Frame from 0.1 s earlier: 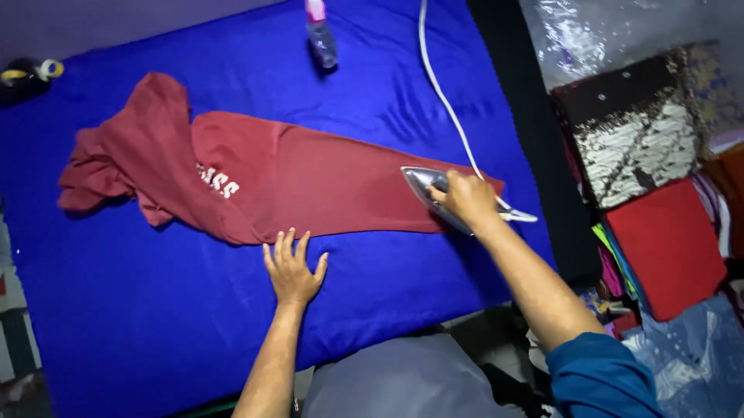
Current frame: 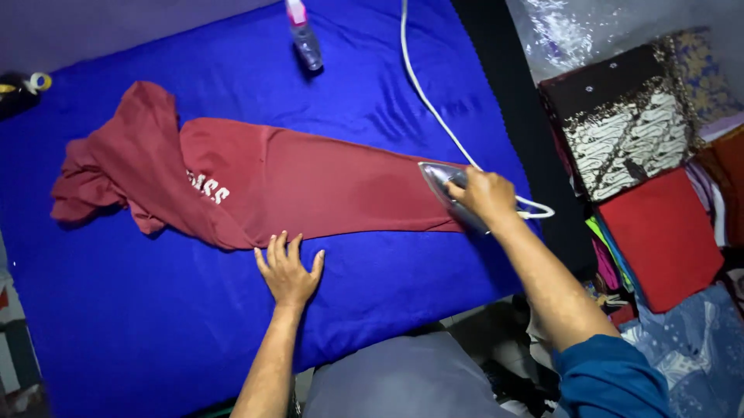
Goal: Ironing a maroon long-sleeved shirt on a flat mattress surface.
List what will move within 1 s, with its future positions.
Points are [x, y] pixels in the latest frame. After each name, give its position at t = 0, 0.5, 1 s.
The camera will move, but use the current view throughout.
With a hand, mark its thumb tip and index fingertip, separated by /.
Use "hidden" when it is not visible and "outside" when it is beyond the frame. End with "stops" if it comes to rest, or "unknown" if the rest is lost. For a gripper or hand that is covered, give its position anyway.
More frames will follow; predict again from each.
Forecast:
grey electric iron with white cord: [456, 195] [497, 169] [464, 37]
left hand: [323, 252]/[301, 235] [360, 237]/[340, 215] [364, 236]/[345, 213]
right hand: [447, 185]/[470, 180] [492, 146]/[515, 146] [478, 50]/[488, 53]

